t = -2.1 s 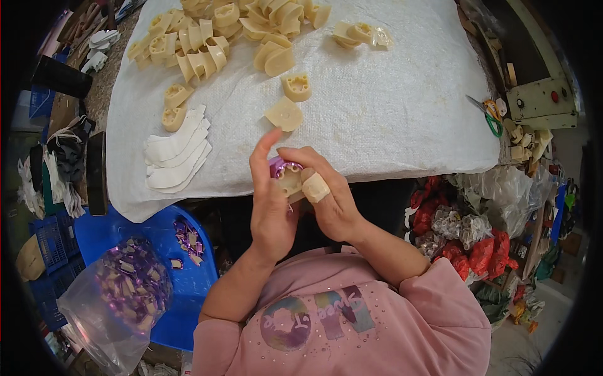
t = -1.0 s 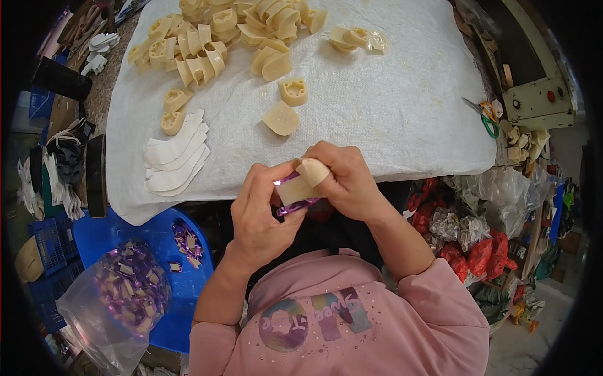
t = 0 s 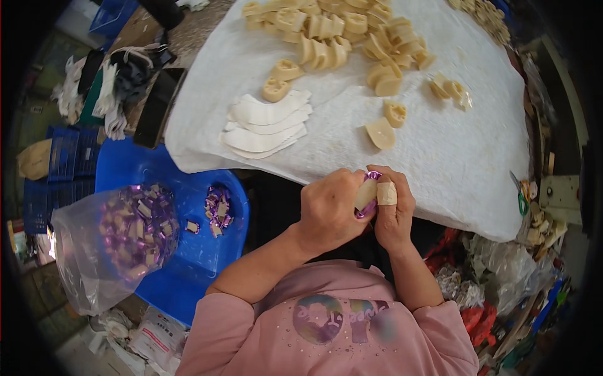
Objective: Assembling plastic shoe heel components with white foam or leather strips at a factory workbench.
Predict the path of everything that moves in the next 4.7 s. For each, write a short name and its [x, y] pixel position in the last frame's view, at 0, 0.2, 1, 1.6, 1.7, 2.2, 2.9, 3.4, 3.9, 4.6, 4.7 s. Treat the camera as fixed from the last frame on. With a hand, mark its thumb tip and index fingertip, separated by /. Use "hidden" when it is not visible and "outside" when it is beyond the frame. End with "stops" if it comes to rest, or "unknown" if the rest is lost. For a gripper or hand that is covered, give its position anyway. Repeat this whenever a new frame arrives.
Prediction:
plastic heel wrapped in purple foil: [367, 195] [280, 187] hidden hidden hidden hidden hidden hidden hidden hidden hidden
beige plastic shoe heel: [380, 134] [380, 134] [380, 134] [380, 134] [380, 134] [380, 134] [370, 131] [402, 181] [379, 196] [374, 181] [369, 179]
curved purple foil strip with white backing: [269, 112] [269, 112] [246, 108] [262, 104] [258, 105] [361, 76] [322, 157] [327, 159] [360, 168] [357, 170] [355, 173]
left hand: [370, 197]/[359, 174] [294, 191]/[270, 172] [261, 148]/[257, 137] [260, 151]/[266, 130] [260, 151]/[265, 131] [259, 150]/[261, 131] [316, 152]/[330, 141] [307, 156]/[328, 142] [352, 176]/[374, 161] [344, 172]/[347, 156] [348, 177]/[350, 167]
right hand: [378, 185]/[371, 166] [338, 164]/[332, 144] [263, 129]/[264, 123] [283, 129]/[281, 118] [281, 129]/[278, 119] [391, 73]/[383, 70] [380, 139]/[380, 116] [395, 193]/[416, 168] [380, 193]/[402, 186] [380, 192]/[392, 183] [383, 196]/[386, 187]

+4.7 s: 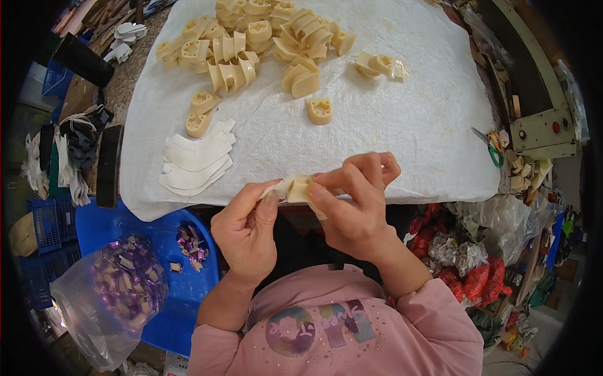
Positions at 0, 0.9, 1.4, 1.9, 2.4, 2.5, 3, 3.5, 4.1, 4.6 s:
beige plastic shoe heel: [300, 189] [312, 198] [307, 203] [272, 182] [309, 203] [312, 198] [315, 208] [317, 202] [316, 198] [321, 192]
curved purple foil strip with white backing: [278, 190] [304, 194] [295, 180] [286, 165] [321, 194] [321, 190] [323, 205] [319, 195] [317, 192] [307, 195]
left hand: [273, 196]/[277, 183] [306, 202]/[304, 189] [309, 195]/[296, 199] [270, 194]/[266, 193] [302, 209]/[300, 209] [303, 207]/[303, 205] [310, 214]/[303, 213] [310, 209]/[304, 203] [317, 202]/[312, 196] [311, 239]/[301, 191]
right hand: [319, 202]/[314, 195] [319, 205]/[315, 198] [315, 213]/[306, 207] [317, 204]/[323, 188] [342, 192]/[327, 191] [336, 195]/[319, 194] [323, 198]/[313, 188] [319, 187]/[312, 158] [321, 195]/[323, 191] [325, 200]/[326, 154]

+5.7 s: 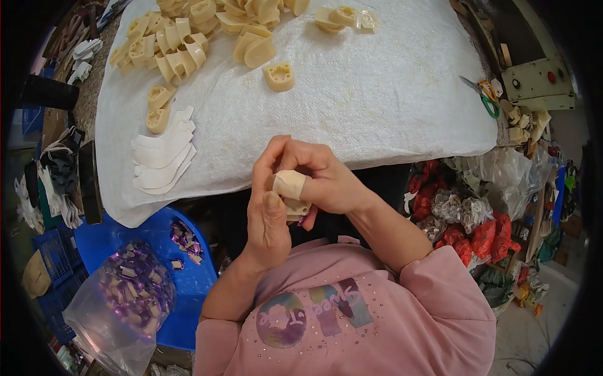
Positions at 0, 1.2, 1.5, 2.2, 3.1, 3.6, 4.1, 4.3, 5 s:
beige plastic shoe heel: [295, 204] [263, 179] [261, 178] [280, 185] [277, 180] [211, 197] [165, 237] hidden hidden
curved purple foil strip with white backing: [298, 219] [261, 161] [255, 174] [277, 200] [288, 187] [218, 189] [166, 237] hidden hidden
curved purple foil strip with white backing: [164, 142] [164, 142] [164, 142] [164, 142] [164, 142] [164, 142] [164, 142] [147, 149] [150, 152]
left hand: [265, 202]/[276, 141] [199, 180]/[249, 127] [265, 193]/[243, 130] [287, 188]/[274, 154] [289, 173]/[267, 146] [229, 190]/[192, 172] [170, 220]/[151, 210] [175, 188]/[161, 176] [181, 184]/[170, 173]
right hand: [275, 180]/[289, 190] [292, 164]/[255, 151] [273, 170]/[284, 153] [286, 166]/[288, 169] [294, 155]/[272, 157] [255, 151]/[243, 136] [181, 150]/[168, 143] [169, 145]/[159, 140] [162, 145]/[152, 142]

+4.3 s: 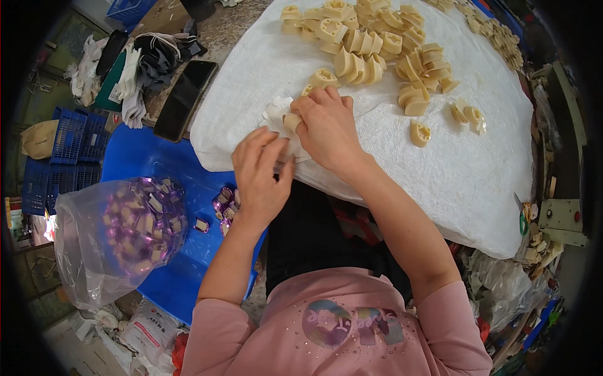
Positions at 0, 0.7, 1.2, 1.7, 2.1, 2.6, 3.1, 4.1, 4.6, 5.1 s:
curved purple foil strip with white backing: [279, 111] [279, 115] [285, 125] [302, 111] [305, 119] [314, 132] [412, 144] [384, 178] [396, 176] [474, 185]
curved purple foil strip with white backing: hidden hidden hidden hidden hidden hidden [407, 147] [374, 161] [368, 159] [358, 145]
left hand: [285, 161]/[285, 143] [291, 161]/[292, 147] [268, 131]/[274, 118] [278, 124]/[293, 113] [297, 117]/[300, 108] [296, 127]/[305, 114] [293, 127]/[303, 114] [377, 185]/[379, 174] [366, 165]/[368, 174] [328, 145]/[334, 129]
right hand: [305, 123]/[297, 112] [295, 118]/[288, 109] [312, 126]/[294, 120] [305, 128]/[308, 119] [309, 135]/[309, 127] [329, 141]/[329, 131] [450, 155]/[445, 149] [389, 192]/[398, 183] [404, 191]/[410, 184] [494, 205]/[490, 195]

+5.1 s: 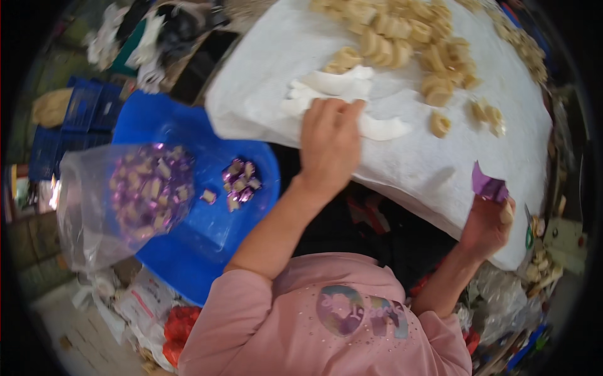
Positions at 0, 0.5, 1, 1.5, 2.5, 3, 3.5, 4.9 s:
beige plastic shoe heel: [440, 124] [440, 124] [443, 123] [457, 150] [432, 193] [429, 184] [424, 181] [419, 196]
curved purple foil strip with white backing: [488, 184] [461, 181] [388, 142] [382, 152] [403, 168] [409, 171] [412, 177] [435, 186]
curved purple foil strip with white backing: [377, 128] [358, 123] stops
left hand: [346, 123]/[355, 107] [387, 171]/[406, 140] [386, 144]/[396, 130] [375, 143]/[395, 135] [408, 174]/[425, 172] [403, 171]/[403, 161] [407, 187]/[418, 175] [407, 202]/[414, 197]
right hand: [505, 208]/[503, 197] [491, 197]/[484, 189] [439, 132]/[445, 120] [460, 164]/[464, 142] [422, 195]/[448, 186] [426, 198]/[438, 189] [420, 201]/[425, 194] [438, 199]/[429, 189]

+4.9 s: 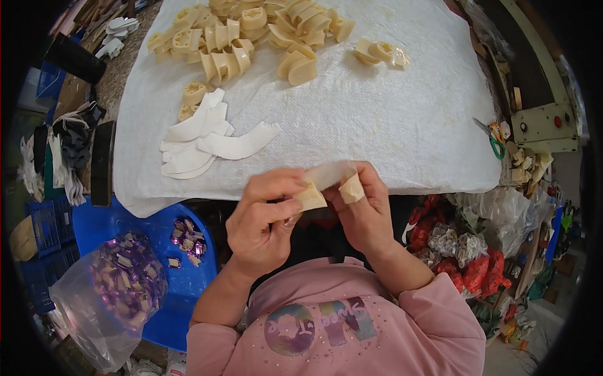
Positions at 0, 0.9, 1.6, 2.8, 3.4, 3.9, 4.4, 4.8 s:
beige plastic shoe heel: [309, 196] [325, 215] [314, 188] [309, 199] [313, 210] [303, 189] [299, 186] [302, 194]
curved purple foil strip with white backing: [328, 174] [332, 207] [299, 193] [299, 186] [322, 227] [297, 181] [297, 177] [299, 210]
left hand: [303, 206]/[297, 205] [312, 213]/[308, 218] [312, 192]/[307, 181] [297, 194]/[309, 160] [305, 213]/[301, 161] [293, 191]/[288, 151] [320, 229]/[276, 148] [310, 207]/[300, 172]
right hand: [341, 183]/[329, 176] [332, 208]/[315, 179] [321, 192]/[320, 178] [313, 216]/[312, 173] [306, 201]/[295, 198] [313, 200]/[293, 169] [303, 195]/[310, 174] [323, 162]/[313, 178]

